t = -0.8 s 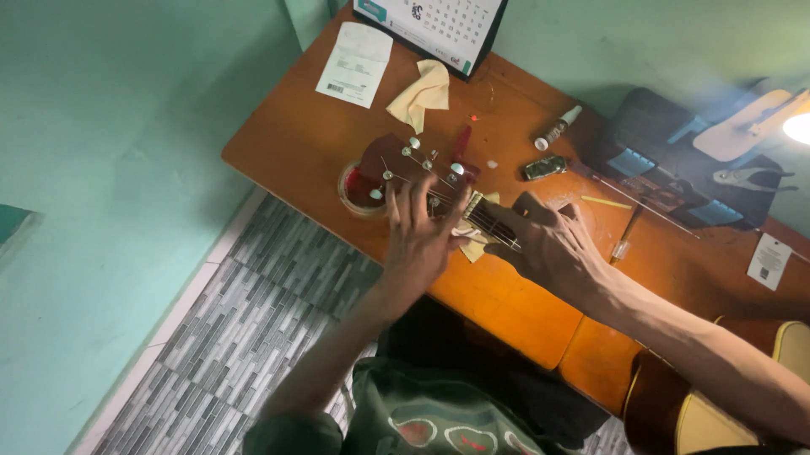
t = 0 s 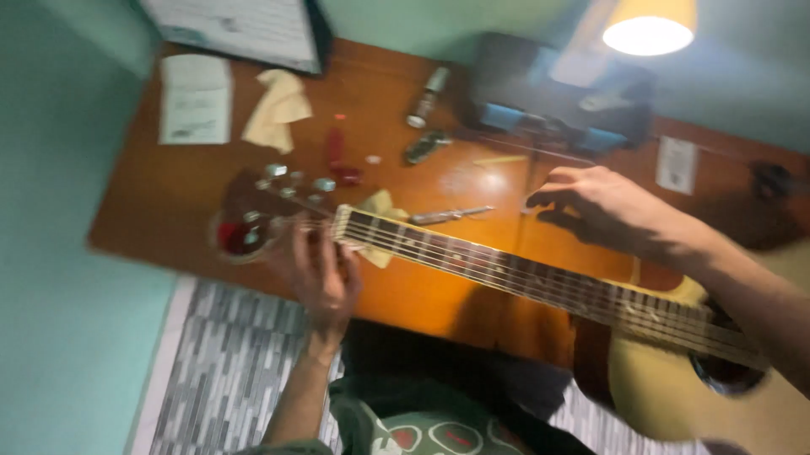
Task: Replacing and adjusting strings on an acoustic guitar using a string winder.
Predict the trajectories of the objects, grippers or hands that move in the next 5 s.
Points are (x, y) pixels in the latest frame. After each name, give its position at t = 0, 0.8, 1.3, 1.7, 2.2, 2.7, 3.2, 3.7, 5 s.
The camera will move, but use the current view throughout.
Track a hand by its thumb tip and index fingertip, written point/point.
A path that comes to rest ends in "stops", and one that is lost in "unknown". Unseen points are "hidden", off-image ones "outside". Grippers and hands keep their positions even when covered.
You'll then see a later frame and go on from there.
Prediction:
red string winder: (338, 157) (327, 158) (303, 151) (295, 169) (301, 171) (296, 163) (316, 162) (301, 159) (301, 159)
left hand: (342, 247)/(325, 224) (324, 246)/(340, 218) (320, 244)/(335, 216) (320, 244)/(332, 215) (321, 244)/(334, 213) (316, 242)/(330, 211) (322, 249)/(327, 211) (339, 257)/(333, 221) (377, 275)/(381, 270)
right hand: (543, 217)/(525, 209) (336, 161)/(318, 143) (299, 139)/(292, 147) (293, 158)/(270, 154) (304, 163)/(288, 168) (300, 149)/(294, 153) (317, 166)/(329, 159) (382, 182)/(384, 160) (680, 375)/(682, 371)

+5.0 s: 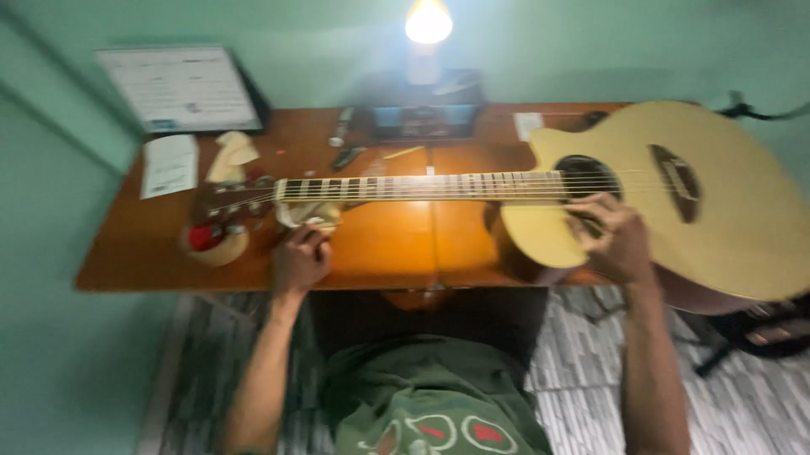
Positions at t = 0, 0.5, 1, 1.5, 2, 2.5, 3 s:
left hand: (326, 242)/(330, 239) (371, 235)/(374, 231) (362, 226)/(363, 223) stops
right hand: (567, 219)/(566, 215) (530, 201)/(535, 205) (541, 193)/(542, 199) (541, 188)/(542, 198) stops

